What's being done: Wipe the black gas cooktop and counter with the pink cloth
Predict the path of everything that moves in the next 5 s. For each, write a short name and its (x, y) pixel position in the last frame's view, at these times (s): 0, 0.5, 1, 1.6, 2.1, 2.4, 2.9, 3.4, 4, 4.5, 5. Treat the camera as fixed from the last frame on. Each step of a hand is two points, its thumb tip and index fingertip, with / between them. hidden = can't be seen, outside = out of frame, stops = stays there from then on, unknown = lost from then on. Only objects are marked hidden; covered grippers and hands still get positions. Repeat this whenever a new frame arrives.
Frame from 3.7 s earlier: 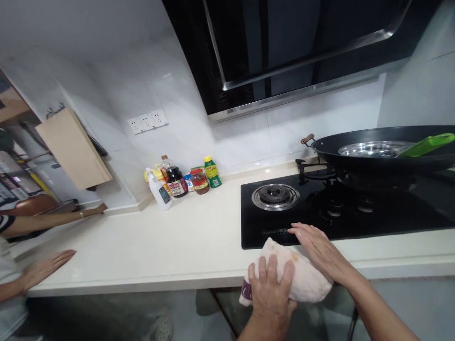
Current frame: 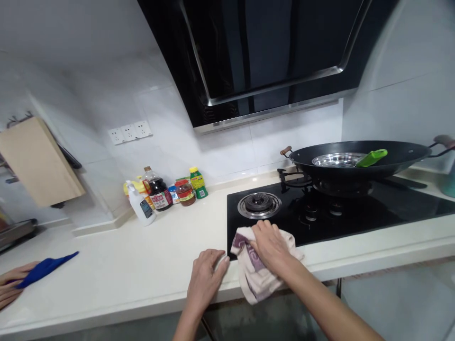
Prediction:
pink cloth with purple stripe: (264, 260) (296, 264) (290, 261) (282, 259) (262, 236) (257, 243) (236, 221) (241, 266) (231, 230) (197, 243) (217, 236)
left hand: (226, 260)/(227, 257) (226, 262)/(227, 257) (227, 263)/(228, 256) (228, 264)/(228, 258) (228, 265)/(229, 258) (226, 262)/(225, 250) (224, 262)/(221, 249) (208, 257)/(206, 245) (213, 259)/(212, 247) (214, 262)/(207, 246) (208, 260)/(205, 248)
right hand: (251, 243)/(251, 237) (281, 252)/(276, 242) unknown

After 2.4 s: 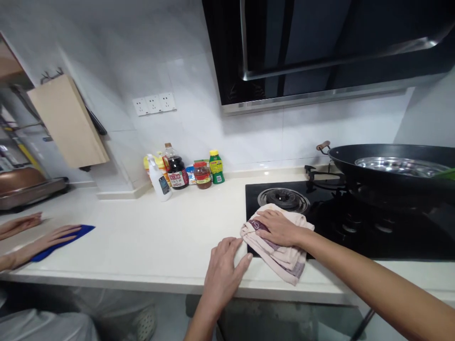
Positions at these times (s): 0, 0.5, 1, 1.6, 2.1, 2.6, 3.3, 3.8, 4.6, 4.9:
pink cloth with purple stripe: (279, 241) (253, 211) (262, 262) (248, 220) (212, 226) (233, 223) (245, 272) (250, 267) (230, 277) (167, 273)
left hand: (247, 256)/(246, 242) (244, 254)/(241, 240) (227, 246)/(225, 232) (232, 249)/(231, 235) (233, 252)/(227, 234) (227, 248)/(225, 236) (246, 272)/(243, 243) (267, 299)/(259, 246) (228, 298)/(231, 268) (166, 287)/(165, 262)
right hand: (256, 232)/(252, 221) (239, 211)/(239, 201) (236, 263)/(228, 243) (236, 214)/(234, 208) (195, 228)/(194, 219) (219, 221)/(219, 210) (237, 277)/(222, 263) (318, 256)/(311, 245) stops

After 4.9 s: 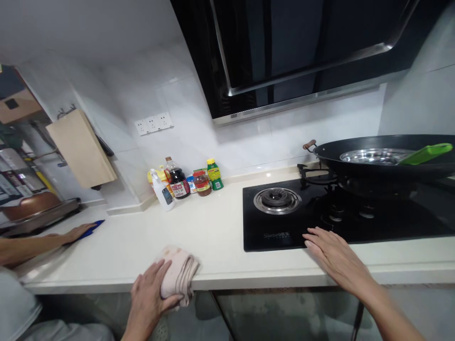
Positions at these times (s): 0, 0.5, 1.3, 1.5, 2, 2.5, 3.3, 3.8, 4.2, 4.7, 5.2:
pink cloth with purple stripe: (175, 275) (240, 273) (176, 275) (181, 258) (230, 248) (199, 255) (245, 258) (269, 235) (295, 257) (297, 258) (315, 245)
left hand: (175, 288)/(172, 265) (252, 290)/(239, 262) (177, 264)/(179, 250) (192, 242)/(190, 233) (246, 236)/(239, 222) (211, 243)/(209, 235) (258, 245)/(256, 232) (289, 224)/(278, 212) (327, 266)/(316, 237) (281, 265)/(280, 246) (243, 251)/(242, 243)
right hand: (307, 247)/(303, 237) (306, 249)/(303, 237) (305, 248)/(304, 237) (304, 247)/(304, 237) (305, 249)/(304, 237) (305, 248)/(304, 237) (306, 246)/(304, 235) (310, 242)/(308, 229) (317, 238)/(314, 225) (280, 262)/(274, 237) (302, 229)/(299, 221)

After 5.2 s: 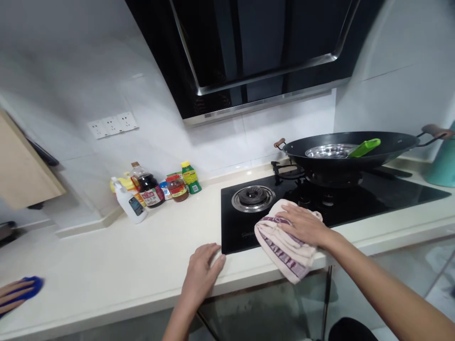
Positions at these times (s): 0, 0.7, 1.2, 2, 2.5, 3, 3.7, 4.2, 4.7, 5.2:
pink cloth with purple stripe: (289, 240) (314, 244) (354, 231) (245, 272) (298, 259) (351, 245) (255, 235) (256, 245) (279, 213) (282, 199)
right hand: (276, 226)/(274, 218) (313, 239)/(305, 230) (339, 219)/(336, 211) (243, 290)/(229, 278) unknown

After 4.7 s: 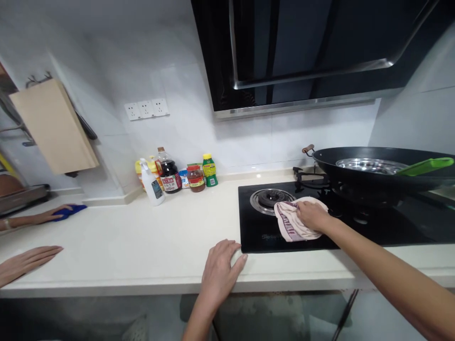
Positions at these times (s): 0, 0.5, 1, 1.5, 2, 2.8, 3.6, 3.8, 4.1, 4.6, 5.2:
pink cloth with purple stripe: (300, 219) (303, 206) (289, 217) (271, 232) (248, 210) (310, 252) (352, 245) (346, 236) (348, 238) (346, 241) (347, 237)
right hand: (291, 216)/(293, 210) (294, 203)/(298, 199) unknown

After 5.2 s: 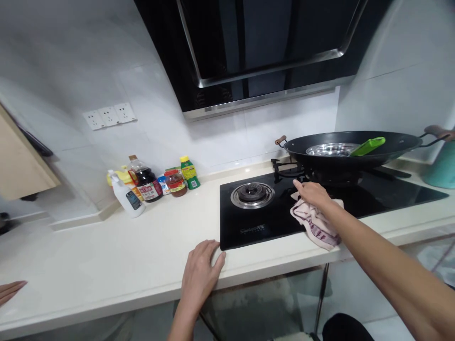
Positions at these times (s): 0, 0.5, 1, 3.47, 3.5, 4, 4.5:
pink cloth with purple stripe: (318, 220) (319, 221) (325, 236) (342, 239) (335, 242) (308, 257) hidden
right hand: (292, 185)/(299, 194) (291, 190)/(295, 194) (307, 218)/(306, 207) (331, 239)/(333, 232) (323, 242)/(325, 234) (308, 274)/(297, 251) unknown

